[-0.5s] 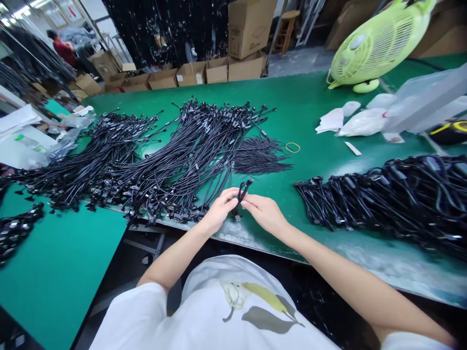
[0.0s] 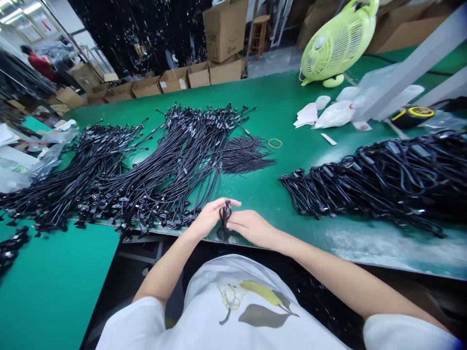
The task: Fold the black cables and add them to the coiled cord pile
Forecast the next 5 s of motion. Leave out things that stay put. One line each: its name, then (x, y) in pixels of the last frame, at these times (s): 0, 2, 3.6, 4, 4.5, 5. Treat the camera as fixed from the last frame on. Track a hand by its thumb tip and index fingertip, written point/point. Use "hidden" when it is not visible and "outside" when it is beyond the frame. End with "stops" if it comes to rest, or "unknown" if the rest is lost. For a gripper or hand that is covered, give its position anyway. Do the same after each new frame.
black cable: (225, 217) hidden outside (242, 112) (229, 216) (226, 169)
left hand: (233, 207)/(241, 208) (152, 184)/(149, 176) (150, 144)/(116, 108) (136, 163)/(153, 177) (216, 228)/(219, 249) (179, 194)/(188, 190)
right hand: (229, 218)/(232, 228) (264, 178)/(261, 179) outside/(107, 4) (277, 103)/(275, 116) (239, 204)/(239, 200) (280, 178)/(270, 173)

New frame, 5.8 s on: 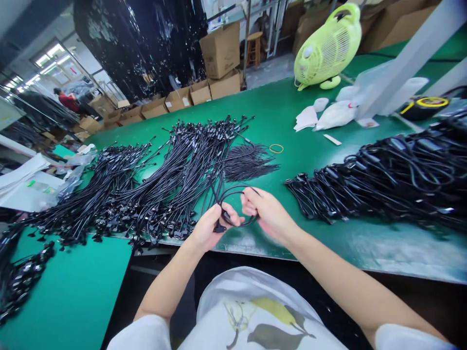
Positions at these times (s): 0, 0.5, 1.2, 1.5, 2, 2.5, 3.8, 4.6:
black cable: (238, 204) (241, 212) (255, 226) (256, 220) (260, 228) (256, 223) (230, 206) (231, 214)
left hand: (221, 204)/(230, 215) (231, 212)/(239, 225) (256, 225)/(265, 240) (261, 226)/(264, 237) (263, 234)/(266, 239) (257, 219)/(261, 235) (231, 207)/(232, 219) (232, 216)/(234, 223)
right hand: (241, 188)/(242, 203) (247, 182)/(243, 197) (253, 175)/(243, 195) (245, 178)/(245, 197) (249, 180)/(257, 201) (248, 182)/(253, 200) (275, 166)/(274, 167) (271, 172)/(273, 168)

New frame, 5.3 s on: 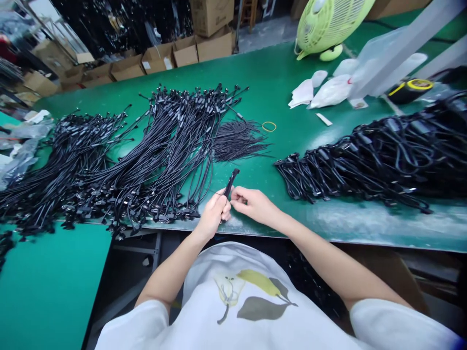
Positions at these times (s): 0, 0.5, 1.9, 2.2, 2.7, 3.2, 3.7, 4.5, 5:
black cable: (227, 193) (217, 193) (220, 193) (216, 207) (224, 206) (225, 198) (227, 204) (234, 203) hidden
black twist tie: (232, 199) (222, 198) hidden (218, 203) (225, 204) hidden hidden hidden hidden
left hand: (228, 194)/(232, 187) (217, 192)/(224, 187) (226, 177)/(228, 186) (222, 178)/(236, 196) (231, 202)/(240, 199) (236, 199)/(238, 202) (231, 201)/(234, 209) (233, 210)/(231, 214) (210, 194)/(211, 184)
right hand: (233, 202)/(234, 203) (224, 198)/(225, 203) (225, 192)/(227, 202) (225, 205)/(227, 209) (226, 209)/(226, 217) (227, 192)/(220, 173) (234, 186)/(226, 174) (240, 198)/(238, 195) (414, 137)/(425, 128)

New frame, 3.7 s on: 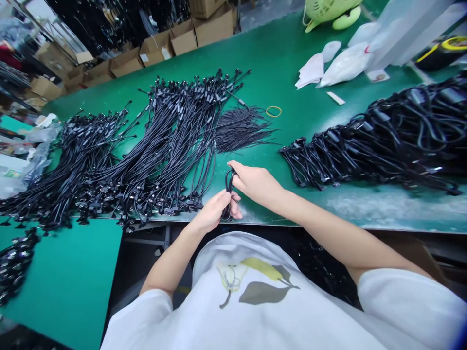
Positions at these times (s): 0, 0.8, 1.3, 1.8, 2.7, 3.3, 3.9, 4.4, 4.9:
black cable: hidden hidden hidden hidden (96, 113) outside (209, 65) (221, 166) (213, 192)
left hand: (233, 190)/(237, 198) (236, 199)/(235, 204) (212, 185)/(213, 175) (141, 167)/(134, 159) (103, 170)/(113, 172) (111, 156)/(92, 138) (111, 157)/(126, 162) (193, 175)/(203, 184) (198, 176)/(207, 176)
right hand: (236, 176)/(228, 164) (242, 187)/(241, 185) (442, 106)/(457, 94) (277, 145)/(274, 150) (79, 91)/(91, 99) outside (272, 40)/(282, 45) (245, 159)/(248, 161) (239, 203)/(236, 206)

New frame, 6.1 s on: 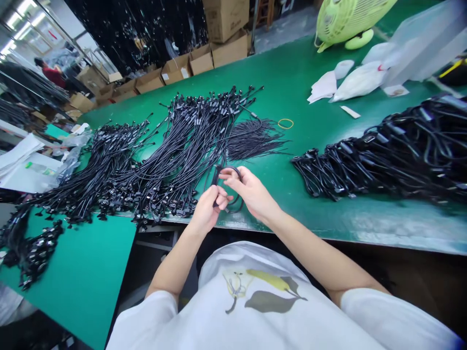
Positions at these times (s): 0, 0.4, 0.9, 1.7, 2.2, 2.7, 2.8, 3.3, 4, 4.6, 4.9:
black cable: (228, 188) (223, 175) (236, 200) (253, 213) (257, 203) (244, 206) (245, 210) (223, 187) (242, 184) (247, 194) (241, 185)
black twist tie: hidden hidden hidden hidden hidden hidden hidden (276, 144) (246, 192) (242, 188) (240, 186)
left hand: (216, 183)/(223, 194) (209, 179)/(222, 192) (243, 211)/(243, 221) (253, 211)/(256, 227) (258, 205)/(260, 214) (244, 206)/(241, 213) (245, 208)/(243, 215) (227, 185)/(228, 192) (245, 185)/(248, 180) (245, 198)/(236, 184) (242, 191)/(245, 182)
right hand: (228, 178)/(226, 178) (235, 179)/(229, 186) (238, 170)/(232, 177) (248, 158)/(241, 188) (268, 151)/(252, 176) (250, 206)/(249, 206) (250, 209)/(252, 211) (280, 152)/(284, 150) (250, 193)/(246, 195) (247, 204)/(245, 207) (241, 194)/(245, 201)

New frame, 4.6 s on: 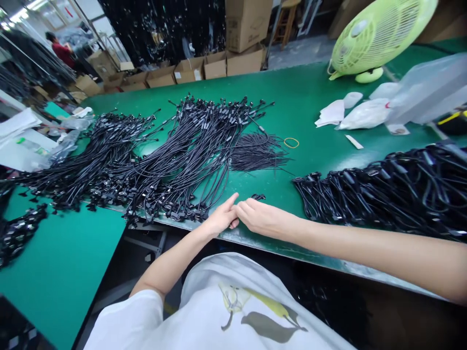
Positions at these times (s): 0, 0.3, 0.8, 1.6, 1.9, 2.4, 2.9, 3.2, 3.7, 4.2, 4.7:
black cable: (246, 206) (241, 197) (234, 212) (232, 203) (250, 221) hidden hidden hidden hidden hidden hidden
black cable: hidden hidden hidden hidden hidden hidden hidden hidden hidden (206, 143) (210, 110)
black twist tie: (242, 200) (240, 198) (234, 210) (236, 211) hidden hidden hidden hidden hidden hidden hidden
left hand: (243, 210)/(235, 194) (241, 202)/(245, 193) (226, 189)/(248, 210) (241, 199)/(239, 203) (255, 224)/(255, 221) (208, 195)/(209, 187) (206, 200)/(208, 204) (208, 203)/(209, 206) (195, 176)/(188, 166) (178, 157)/(173, 153) (181, 167)/(181, 170)
right hand: (245, 217)/(242, 219) (240, 205)/(243, 212) (238, 212)/(241, 220) (244, 216)/(244, 222) (250, 222)/(250, 207) (329, 201)/(337, 205) (222, 174)/(220, 173) (229, 146)/(229, 147) (213, 135)/(214, 137) (231, 130)/(229, 133) (225, 98)/(229, 104)

